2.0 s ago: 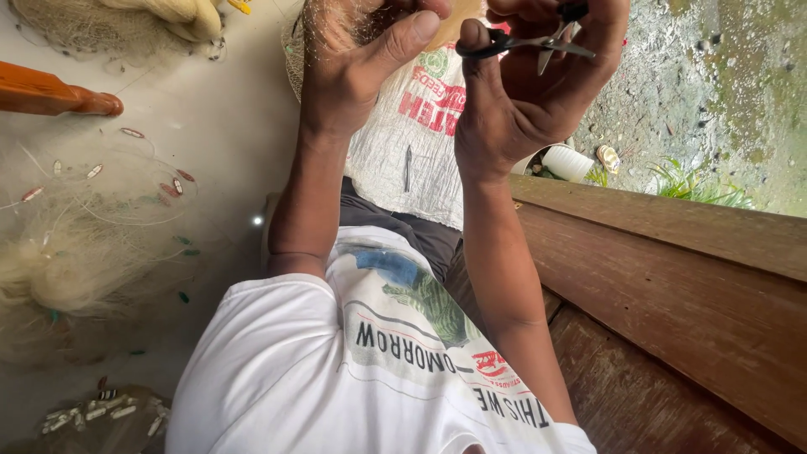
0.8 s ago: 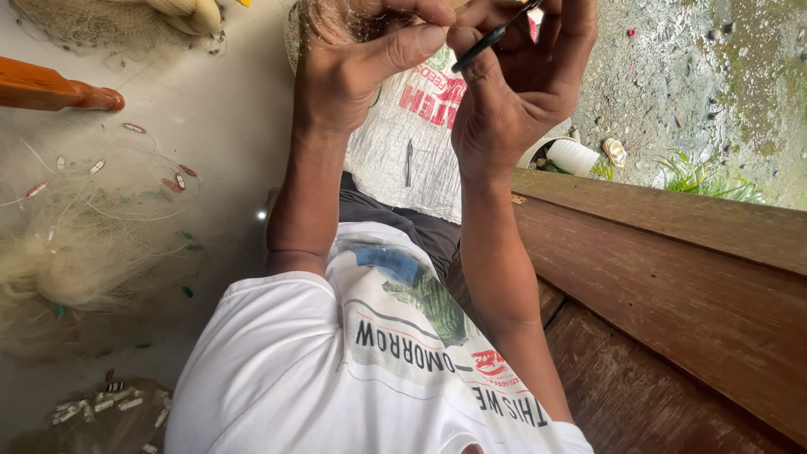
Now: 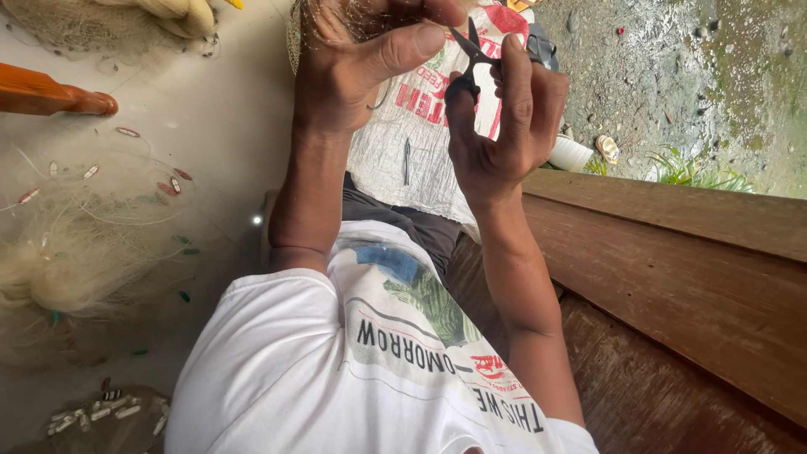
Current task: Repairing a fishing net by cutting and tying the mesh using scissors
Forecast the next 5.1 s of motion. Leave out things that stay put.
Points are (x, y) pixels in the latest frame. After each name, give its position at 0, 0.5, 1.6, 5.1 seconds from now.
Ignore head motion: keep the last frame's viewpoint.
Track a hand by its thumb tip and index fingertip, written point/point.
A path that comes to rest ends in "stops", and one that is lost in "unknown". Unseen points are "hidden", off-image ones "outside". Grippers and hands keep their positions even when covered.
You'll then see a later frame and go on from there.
small black-handled scissors: (478, 61) (476, 73) (470, 62) (495, 34)
fine tan fishing net: (359, 23) (362, 21) (371, 17) (360, 1)
left hand: (438, 30)/(442, 16) (438, 28)/(443, 13) (454, 31)/(446, 17) (453, 3)/outside
right hand: (466, 83)/(514, 48) (466, 97)/(510, 64) (463, 83)/(498, 52) (494, 48)/(526, 12)

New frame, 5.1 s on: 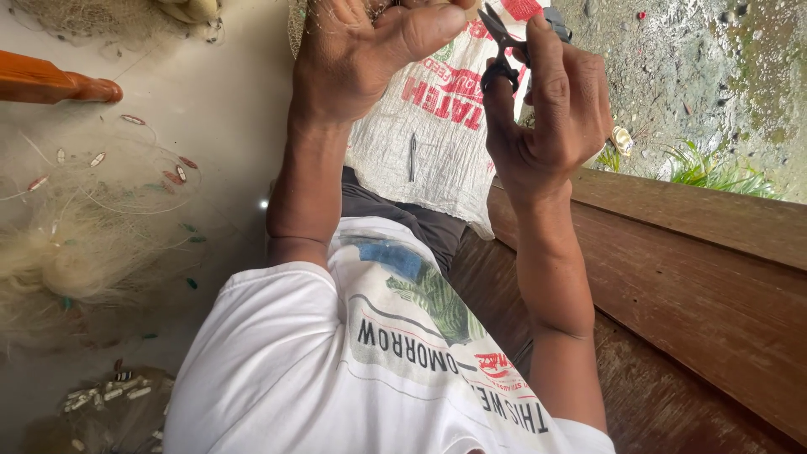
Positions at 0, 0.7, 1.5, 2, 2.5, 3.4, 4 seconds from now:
small black-handled scissors: (504, 47) (509, 46) (506, 40) (494, 42) (497, 36) (505, 28) (523, 61)
fine tan fishing net: (359, 13) (365, 14) (368, 7) (364, 6) (370, 4) outside outside
left hand: (459, 16)/outside (472, 20)/outside (469, 15)/outside (469, 7)/outside (472, 3)/(453, 0) unknown
right hand: (503, 60)/(538, 25) (511, 62)/(543, 28) (503, 61)/(535, 21) (489, 62)/(516, 19) (494, 56)/(529, 17) (519, 40)/(540, 8) (516, 50)/(558, 25)

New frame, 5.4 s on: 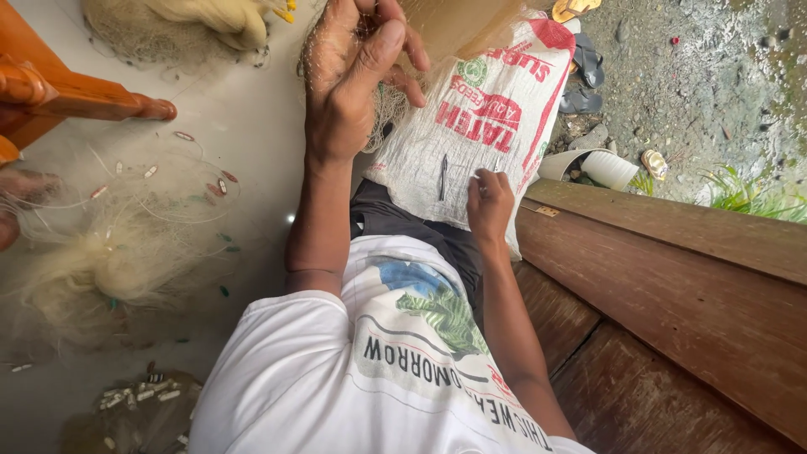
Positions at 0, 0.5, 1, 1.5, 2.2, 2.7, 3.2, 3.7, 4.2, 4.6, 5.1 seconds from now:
thin dark netting needle: (443, 178) (456, 169) (506, 205) (542, 191) (723, 119) (739, 118) (724, 94) (718, 101) (732, 102) (726, 109) (723, 239)
fine tan fishing net: (435, 38) outside outside outside outside outside (525, 7) (524, 9) (533, 4) (533, 3) (526, 18)
left hand: (396, 31)/(398, 21) (423, 27)/(425, 27) (441, 28)/(444, 29) (436, 30)/(438, 24) (468, 54)/(424, 35) (491, 56)/(435, 43) (472, 50)/(424, 58) (487, 58)/(426, 60) (474, 51)/(422, 62) (488, 68)/(429, 76) (476, 67)/(423, 82)
right hand: (474, 179)/(475, 174) (443, 175)/(451, 162) (481, 177)/(476, 175) (521, 158)/(515, 147) (550, 19)/(549, 24) (558, 39)/(553, 43) (558, 32)/(552, 42) (552, 37)/(548, 42) (550, 36)/(548, 46) (550, 38)/(546, 46) (513, 123)/(509, 138)

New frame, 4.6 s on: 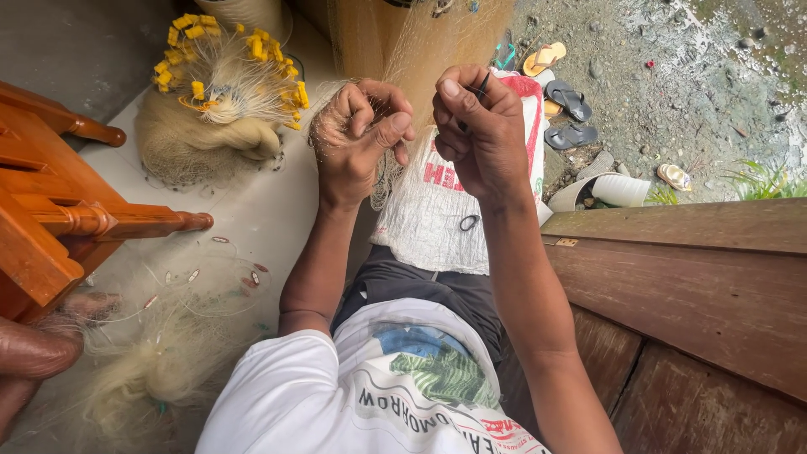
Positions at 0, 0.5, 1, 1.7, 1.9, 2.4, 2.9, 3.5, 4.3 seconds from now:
thin dark netting needle: (479, 88) (459, 156) (453, 97) (457, 89) (450, 119) (494, 81) (620, 57) (726, 117) (730, 139)
fine tan fishing net: (422, 63) (416, 74) (400, 71) (398, 71) (397, 68) (402, 71) (400, 73) (398, 78) (396, 80)
left hand: (404, 117)/(360, 134) (390, 118)/(354, 139) (383, 131)/(350, 146) (369, 107)/(331, 132) (365, 107)/(328, 126) (368, 110)/(330, 123) (374, 112)/(335, 122) (367, 109)/(326, 120) (363, 111)/(323, 123)
right hand: (447, 84)/(449, 91) (407, 147)/(414, 161) (411, 74)/(411, 80) (425, 65)/(420, 57) (408, 130)/(406, 113) (515, 53)/(484, 54) (603, 49)/(587, 24) (783, 133)/(703, 89) (767, 148)/(707, 111)

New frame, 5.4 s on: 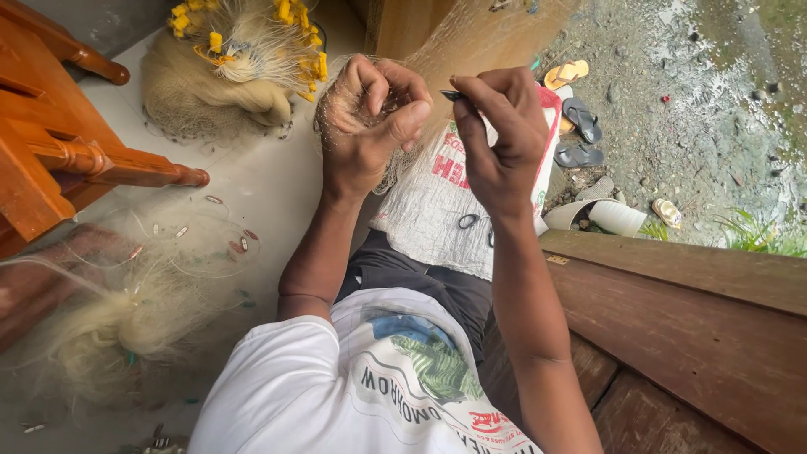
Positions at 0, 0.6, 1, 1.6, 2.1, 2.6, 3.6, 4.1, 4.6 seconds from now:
thin dark netting needle: (459, 97) (454, 100) (430, 273) (463, 115) (464, 98) (462, 101) (507, 104) (454, 123) (492, 159)
fine tan fishing net: (444, 61) (465, 57) (486, 48) (467, 49) (455, 45) (455, 49) (442, 56) (443, 60) (438, 63)
left hand: (424, 104)/(373, 109) (453, 110)/(403, 111) (452, 101)/(406, 104) (443, 100)/(393, 102) (432, 94)/(383, 98) (432, 97)/(382, 101) (417, 97)/(369, 105) (416, 95)/(368, 105) (411, 95)/(366, 103)
right hand: (462, 101)/(460, 78) (458, 113)/(481, 69) (404, 264)/(391, 260) (462, 126)/(501, 91) (478, 94)/(472, 97) (473, 104)/(469, 106) (509, 111)/(505, 107) (461, 128)/(458, 131) (491, 204)/(489, 190)

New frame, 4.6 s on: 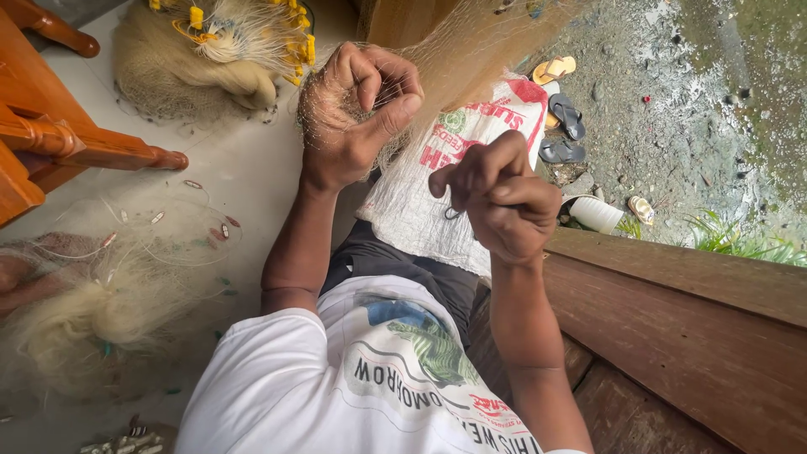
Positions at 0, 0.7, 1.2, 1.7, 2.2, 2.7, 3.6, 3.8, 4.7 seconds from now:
thin dark netting needle: (494, 165) (534, 206) (500, 281) (524, 312) (491, 148) (448, 129) (453, 122) (457, 118) (526, 157)
fine tan fishing net: (444, 66) (436, 70) (436, 69) (442, 71) (446, 73) (425, 71) (434, 69) (437, 66) (418, 64)
left hand: (414, 96)/(368, 103) (404, 96)/(358, 103) (409, 95)/(358, 100) (407, 91)/(383, 110) (418, 105)/(370, 112) (414, 105)/(365, 111) (426, 108)/(373, 106) (428, 110)/(374, 106) (406, 96)/(357, 94)
right hand: (491, 211)/(491, 198) (516, 195)/(519, 176) (469, 268)/(468, 267) (494, 311)/(483, 313) (460, 137)/(457, 144) (427, 117)/(426, 114) (436, 112)/(436, 112) (440, 108)/(438, 113) (497, 145)/(494, 145)

